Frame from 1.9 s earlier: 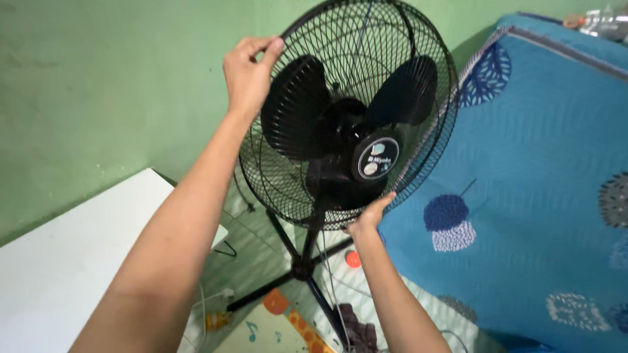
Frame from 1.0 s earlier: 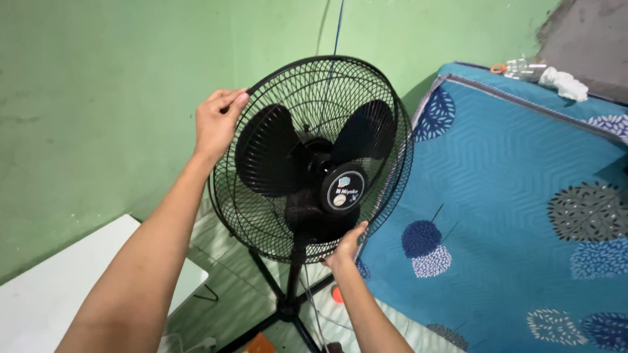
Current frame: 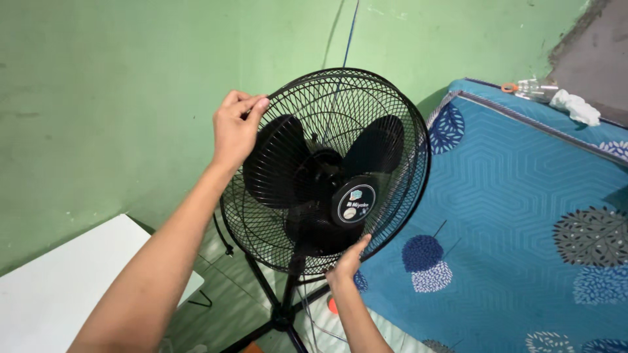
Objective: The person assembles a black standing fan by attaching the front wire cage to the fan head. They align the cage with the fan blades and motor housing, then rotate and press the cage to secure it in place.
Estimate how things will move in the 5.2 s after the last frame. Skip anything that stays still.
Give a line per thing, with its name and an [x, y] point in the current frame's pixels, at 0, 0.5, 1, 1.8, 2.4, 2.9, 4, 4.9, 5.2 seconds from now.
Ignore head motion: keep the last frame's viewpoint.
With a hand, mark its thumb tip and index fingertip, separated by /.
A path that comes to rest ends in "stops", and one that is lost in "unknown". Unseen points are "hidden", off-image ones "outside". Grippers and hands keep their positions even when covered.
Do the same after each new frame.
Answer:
left hand: [265, 101]/[264, 95] [261, 98]/[259, 97] [262, 101]/[260, 98] [264, 99]/[262, 99] [262, 103]/[265, 96] [257, 117]/[264, 103] [266, 108]/[263, 97] [293, 147]/[263, 98] [294, 148]/[264, 98]

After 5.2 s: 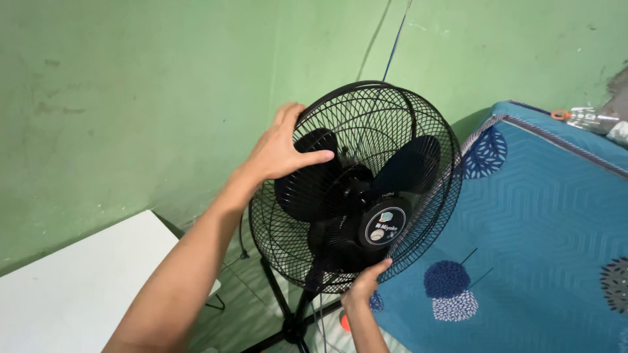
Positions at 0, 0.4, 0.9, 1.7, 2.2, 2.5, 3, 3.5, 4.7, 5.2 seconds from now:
thin black plastic rim ring: [351, 184] [352, 180] [347, 178] [345, 185] [342, 185] [347, 186] [352, 185] [354, 185] [354, 186] [362, 195]
left hand: [330, 157]/[302, 103] [323, 145]/[299, 104] [319, 138]/[312, 97] [302, 111]/[309, 97] [301, 111]/[309, 98] [307, 109]/[315, 98] [334, 111]/[321, 91] [346, 136]/[324, 88] [329, 94]/[324, 89] [328, 92]/[330, 91]
right hand: [390, 260]/[368, 264] [386, 264]/[370, 276] [380, 259]/[360, 270] [379, 263]/[352, 266] [379, 262]/[353, 268] [382, 262]/[354, 265] [385, 261]/[356, 262] [385, 262]/[353, 265] [382, 263]/[360, 270] [378, 265]/[354, 265]

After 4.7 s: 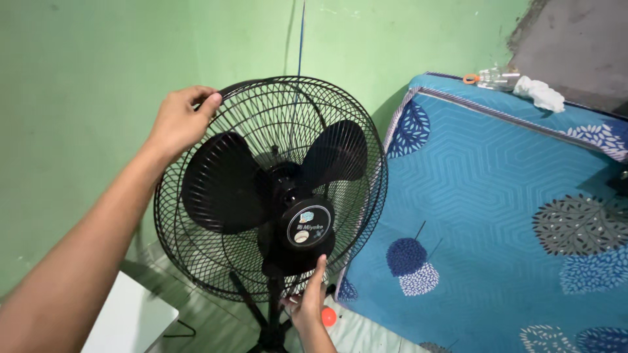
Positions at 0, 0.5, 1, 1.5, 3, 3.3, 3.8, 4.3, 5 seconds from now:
thin black plastic rim ring: [271, 188] [281, 195] [266, 192] [265, 191] [266, 192] [267, 192] [265, 188] [262, 188] [260, 191]
right hand: [325, 259]/[309, 269] [321, 262]/[301, 266] [319, 262]/[297, 267] [312, 263]/[305, 275] [306, 267]/[321, 274] [305, 266]/[321, 276] [307, 265]/[322, 272] [309, 268]/[324, 274] [313, 270]/[327, 279]

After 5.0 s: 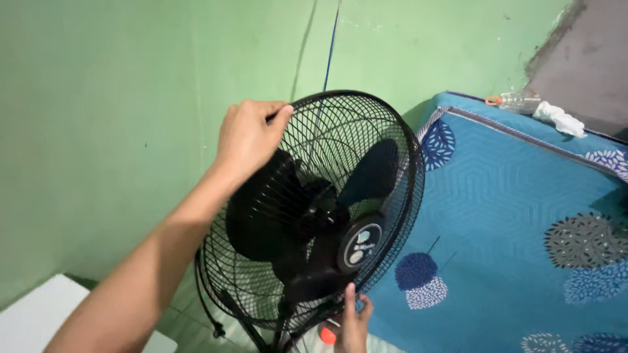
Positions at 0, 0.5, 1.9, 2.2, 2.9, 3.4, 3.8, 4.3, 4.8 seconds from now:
left hand: [289, 107]/[287, 103] [287, 118]/[285, 119] [284, 121]/[284, 113] [286, 121]/[288, 113] [282, 123]/[289, 114] [284, 129]/[276, 125] [279, 135]/[284, 122] stops

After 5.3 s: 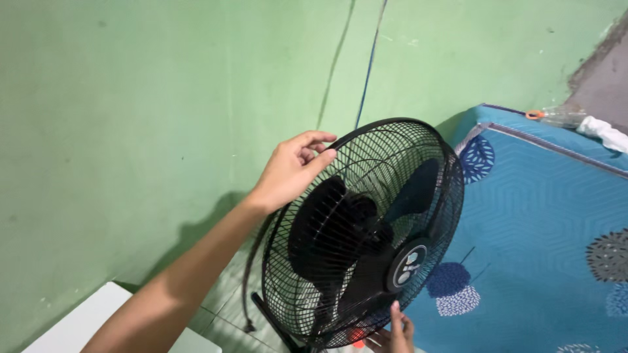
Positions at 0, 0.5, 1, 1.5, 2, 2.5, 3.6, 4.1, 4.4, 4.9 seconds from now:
black front wire cage with logo badge: [375, 241] [378, 242] [377, 236] [362, 238] [366, 228] [362, 226] [341, 226] [336, 226] [346, 231] [354, 236]
thin black plastic rim ring: [351, 229] [351, 227] [344, 221] [332, 220] [337, 209] [338, 210] [313, 215] [308, 215] [317, 220] [333, 218]
left hand: [332, 155]/[335, 141] [366, 157]/[345, 119] [439, 295]/[445, 277] [421, 305]/[439, 287] [414, 300]/[429, 285] [413, 301]/[425, 286] [409, 301]/[422, 284] [404, 301]/[418, 288] [395, 288]/[412, 281] [393, 281]/[412, 280]
right hand: [395, 301]/[398, 317] [398, 304]/[399, 313] [398, 308]/[402, 310] [395, 313]/[398, 306] [400, 309]/[403, 309] [401, 314]/[400, 310] [409, 310]/[398, 309] [415, 271]/[413, 268] [447, 227]/[437, 228] [453, 230]/[436, 228]

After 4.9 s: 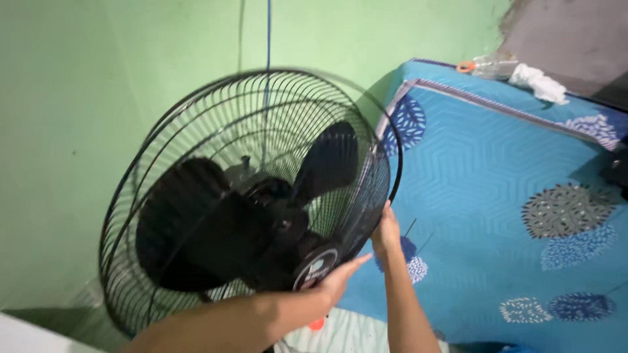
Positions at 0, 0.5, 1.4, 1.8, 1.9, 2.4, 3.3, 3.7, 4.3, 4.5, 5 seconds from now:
black front wire cage with logo badge: [269, 226] [264, 220] [277, 220] [272, 219] [219, 250] [220, 247] [220, 256] [239, 255] [244, 242] [234, 247] [219, 244]
thin black plastic rim ring: [257, 204] [254, 203] [282, 196] [277, 194] [281, 196] [291, 113] [295, 178] [305, 164] [296, 196] [301, 188] [320, 156]
left hand: [314, 273]/[339, 267] [348, 283]/[372, 267] [171, 188]/[122, 108] [173, 186]/[116, 94] [174, 191]/[115, 91] [196, 146]/[143, 71] [198, 127]/[144, 91] [183, 95]/[165, 103] [177, 96]/[166, 98] [191, 100]/[166, 98] [219, 123]/[155, 83]
right hand: [388, 204]/[372, 203] [373, 237]/[363, 238] [414, 209]/[394, 219] [411, 202]/[395, 206] [418, 181]/[403, 188] [431, 49]/[417, 59] [387, 134]/[380, 144] [395, 131]/[387, 137] [404, 158]/[395, 171] [403, 158]/[394, 169] [397, 115]/[392, 131]

